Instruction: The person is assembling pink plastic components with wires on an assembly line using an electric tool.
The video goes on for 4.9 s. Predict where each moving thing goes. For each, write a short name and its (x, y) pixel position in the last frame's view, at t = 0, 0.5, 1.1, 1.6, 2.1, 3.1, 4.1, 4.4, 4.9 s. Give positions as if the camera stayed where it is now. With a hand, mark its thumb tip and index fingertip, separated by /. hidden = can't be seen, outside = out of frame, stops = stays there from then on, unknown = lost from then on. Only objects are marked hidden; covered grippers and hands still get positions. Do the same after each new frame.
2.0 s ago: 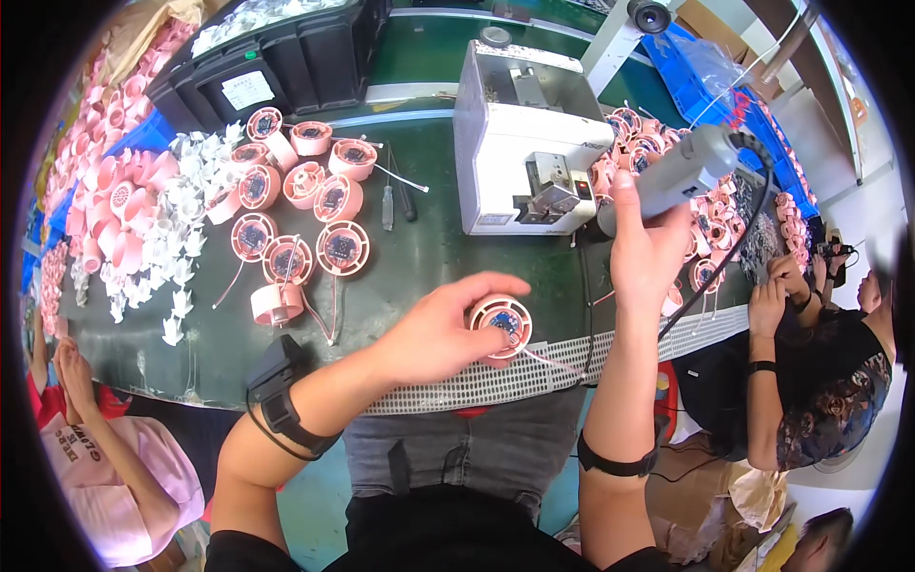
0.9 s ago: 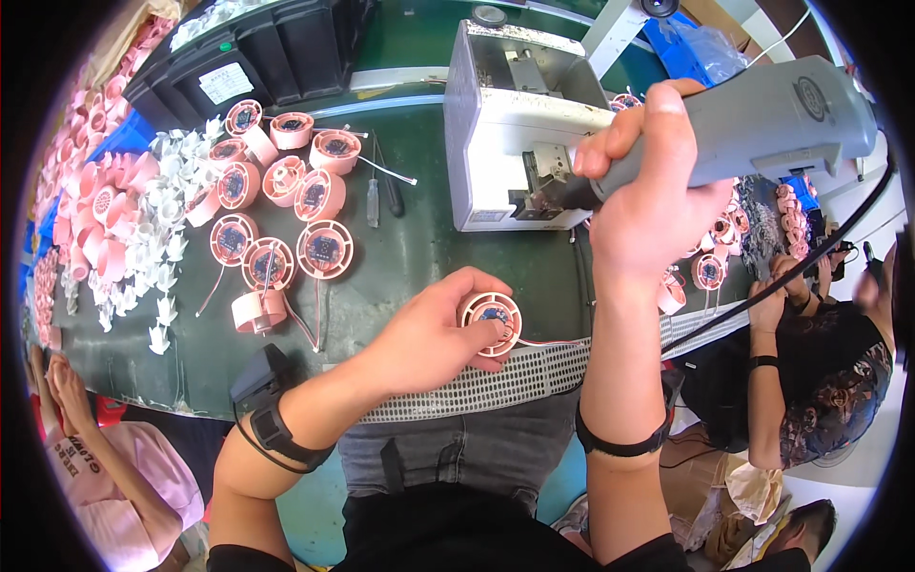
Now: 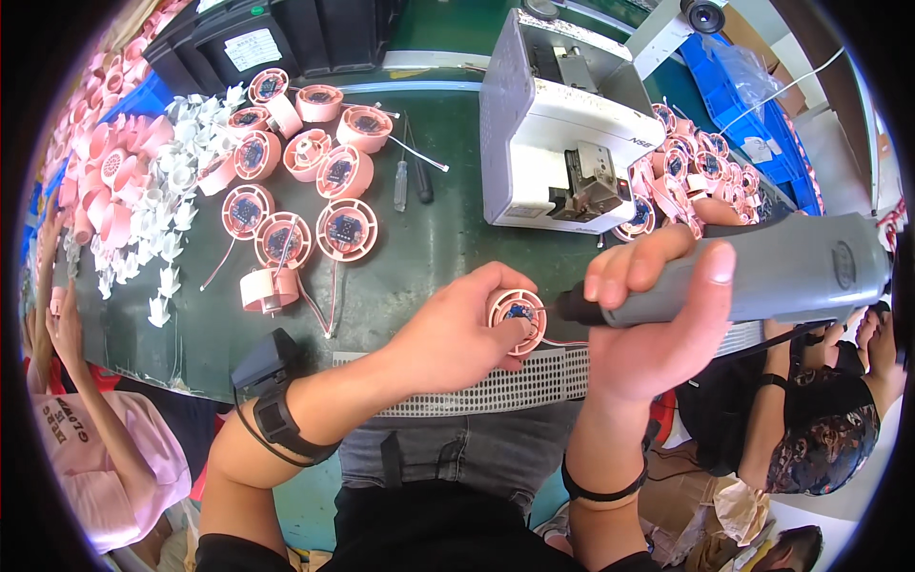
gray electric screwdriver: (743, 275) (789, 267) (769, 230) (750, 274) (788, 176) (758, 250) (710, 211) (710, 183) (710, 183)
pink round housing with wire: (516, 320) (513, 323) (502, 318) (517, 328) (500, 319) (500, 313) (502, 309) (373, 213) (278, 183)
pink round housing with wire: hidden hidden hidden hidden hidden hidden hidden (676, 269) (567, 343)
left hand: (528, 323)/(530, 299) (528, 325)/(532, 299) (522, 333)/(540, 292) (531, 390)/(545, 365) (522, 340)/(539, 333) (514, 315)/(521, 284) (519, 313)/(522, 291) (411, 229)/(396, 183) (519, 303)/(517, 292)
right hand: (734, 252)/(698, 194) (823, 248)/(777, 174) (834, 221)/(783, 155) (785, 267)/(720, 203) (777, 128)/(743, 119) (737, 211)/(695, 164) (633, 199)/(616, 177) (667, 246)/(683, 209) (565, 368)/(598, 301)

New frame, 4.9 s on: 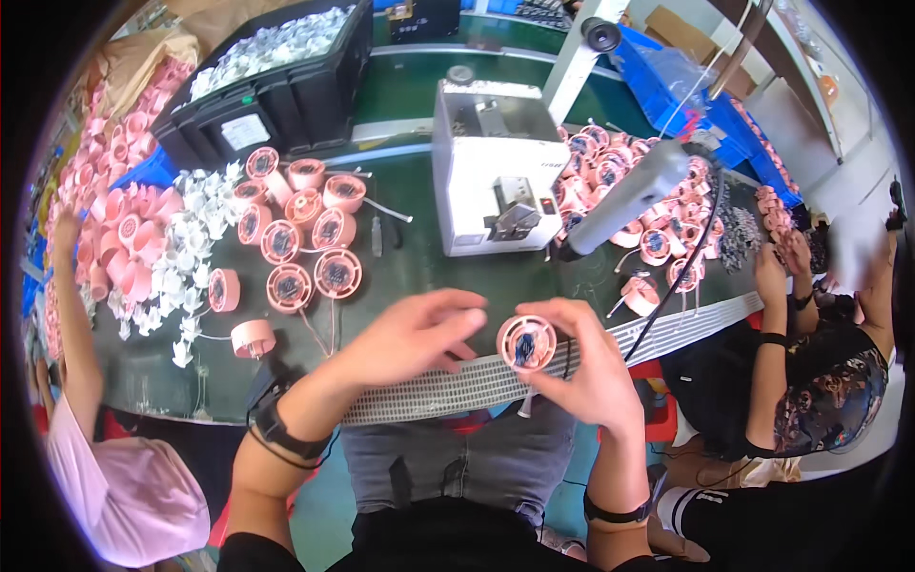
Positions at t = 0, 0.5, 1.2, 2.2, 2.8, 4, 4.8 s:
gray electric screwdriver: (626, 200) (626, 200) (626, 200) (626, 200) (626, 200) (648, 141) (637, 260)
pink round housing with wire: (526, 343) (483, 346) stops
left hand: (474, 312)/(480, 309) (473, 312)/(497, 311) (475, 318)/(497, 308) (488, 347)/(500, 319) (482, 341)/(494, 310) (485, 331)/(491, 310) (488, 339)/(493, 317)
right hand: (531, 367)/(544, 303) (486, 374)/(486, 335) (492, 366)/(489, 337) (499, 347)/(509, 311) (520, 319)/(533, 294) (570, 123)/(581, 113) (544, 252)/(560, 209)

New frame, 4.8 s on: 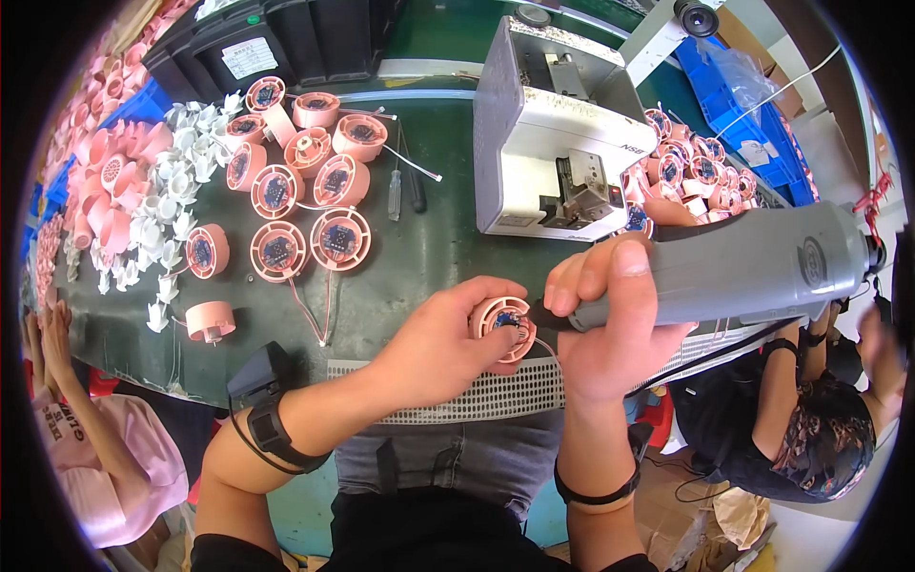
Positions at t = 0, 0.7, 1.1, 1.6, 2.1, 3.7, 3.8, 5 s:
gray electric screwdriver: (722, 272) (696, 165) (696, 165) (696, 165) (696, 165) (696, 165) (696, 165) (754, 140)
pink round housing with wire: (505, 329) (348, 214) (222, 224) stops
pink round housing with wire: hidden hidden (627, 313) (532, 312) (514, 350) (514, 316) (515, 317) (521, 299)
left hand: (520, 330)/(524, 302) (380, 226)/(364, 170) (467, 304)/(467, 266) (528, 346)/(540, 273) (499, 296)/(535, 296) (505, 312)/(535, 256) (508, 312)/(535, 251) (519, 293)/(522, 272)
right hand: (631, 242)/(648, 191) (652, 277)/(695, 253) (593, 326)/(650, 283) (541, 356)/(586, 311) (548, 370)/(565, 323) (521, 320)/(565, 284) (519, 325)/(558, 285) (687, 93)/(699, 80)

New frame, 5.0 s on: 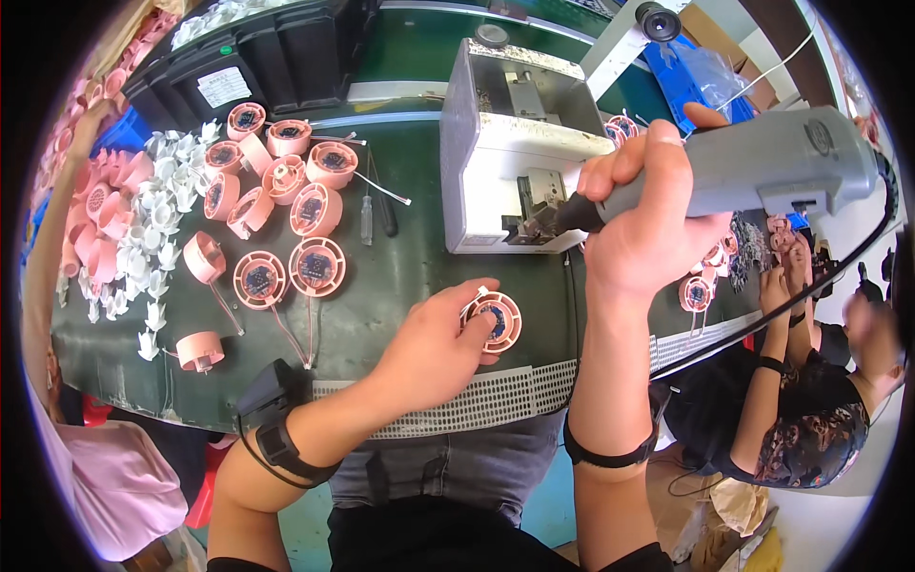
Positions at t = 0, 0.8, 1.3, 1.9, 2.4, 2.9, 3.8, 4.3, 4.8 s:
gray electric screwdriver: (729, 169) (690, 296) (683, 279) (591, 231) (591, 231) (591, 231) (733, 211) (718, 169) (702, 283)
pink round housing with wire: (492, 322) (491, 319) (491, 321) (357, 241) (269, 221) stops
pink round housing with wire: hidden hidden hidden (688, 274) (686, 295) (492, 340) (473, 329) stops
left hand: (489, 317)/(494, 294) (488, 314)/(495, 296) (491, 314)/(497, 297) (383, 258)/(373, 202) (409, 284)/(409, 256) (505, 353)/(514, 301) (483, 327)/(494, 309) (481, 331)/(494, 307) (487, 335)/(495, 312)
right hand: (656, 126)/(672, 106) (625, 279)/(651, 216) (589, 274)/(619, 225) (680, 257)/(693, 246) (671, 288)/(704, 285) (513, 368)/(557, 304) (707, 175)/(703, 146) (659, 124)/(664, 117) (633, 255)/(650, 196)

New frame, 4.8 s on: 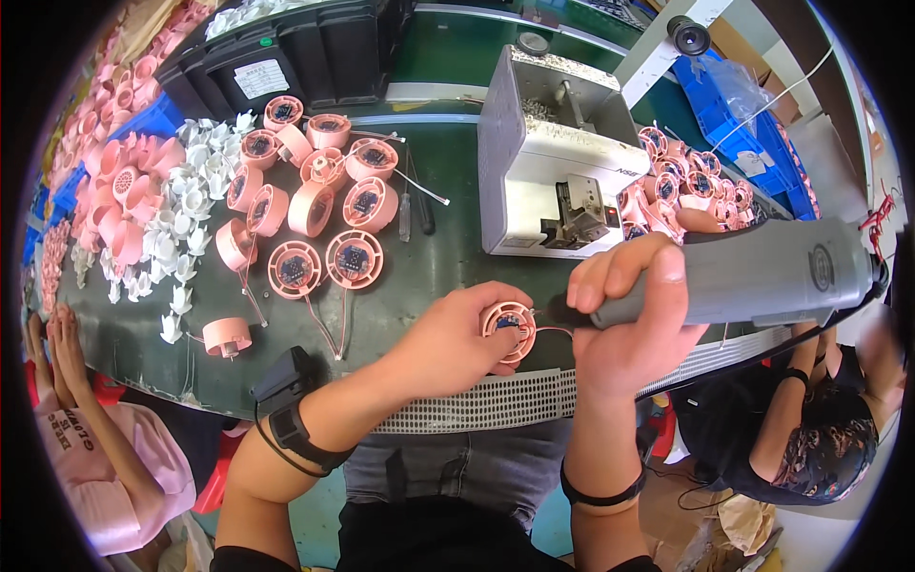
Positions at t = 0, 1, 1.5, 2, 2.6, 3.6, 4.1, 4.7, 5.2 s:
gray electric screwdriver: (729, 279) (677, 246) (702, 209) stops
pink round housing with wire: (508, 330) (493, 324) (284, 163) stops
pink round housing with wire: hidden hidden (637, 249) (601, 363) (550, 323) (547, 330) (552, 329) (540, 344) (523, 330)
left hand: (520, 333)/(528, 313) (519, 327)/(522, 312) (408, 234)/(384, 191) (555, 366)/(564, 344) (532, 334)/(535, 308) (530, 331)/(550, 281) (531, 332)/(553, 286) (527, 348)/(544, 306) (517, 323)/(527, 291)
right hand: (669, 251)/(681, 198) (582, 265)/(587, 219) (620, 246)/(644, 235) (596, 365)/(625, 343) (545, 351)/(564, 342) (552, 345)/(563, 328) (543, 340)/(577, 310) (544, 351)/(554, 322) (625, 257)/(675, 241)

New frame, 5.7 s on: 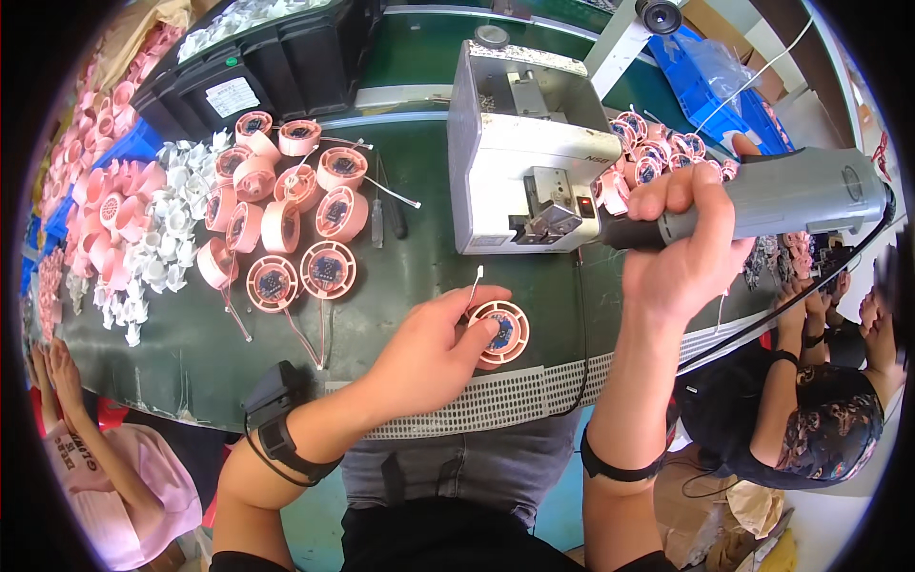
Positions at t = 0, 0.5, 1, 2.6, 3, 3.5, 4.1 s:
gray electric screwdriver: (758, 197) (719, 146) (704, 278) (673, 214) stops
pink round housing with wire: (496, 332) (497, 327) (497, 320) (263, 182) stops
pink round housing with wire: hidden hidden hidden hidden (634, 236) (480, 347) (499, 341)
left hand: (493, 325)/(505, 299) (492, 319)/(497, 299) (497, 310)/(497, 298) (369, 246)/(353, 192) (414, 269)/(413, 248) (483, 340)/(502, 297) (491, 310)/(520, 302)
right hand: (705, 165)/(728, 129) (628, 113)/(650, 93) (591, 256)/(616, 201) (580, 196)/(591, 202) (645, 247)/(644, 251) (500, 360)/(519, 330) (505, 364)/(521, 346)

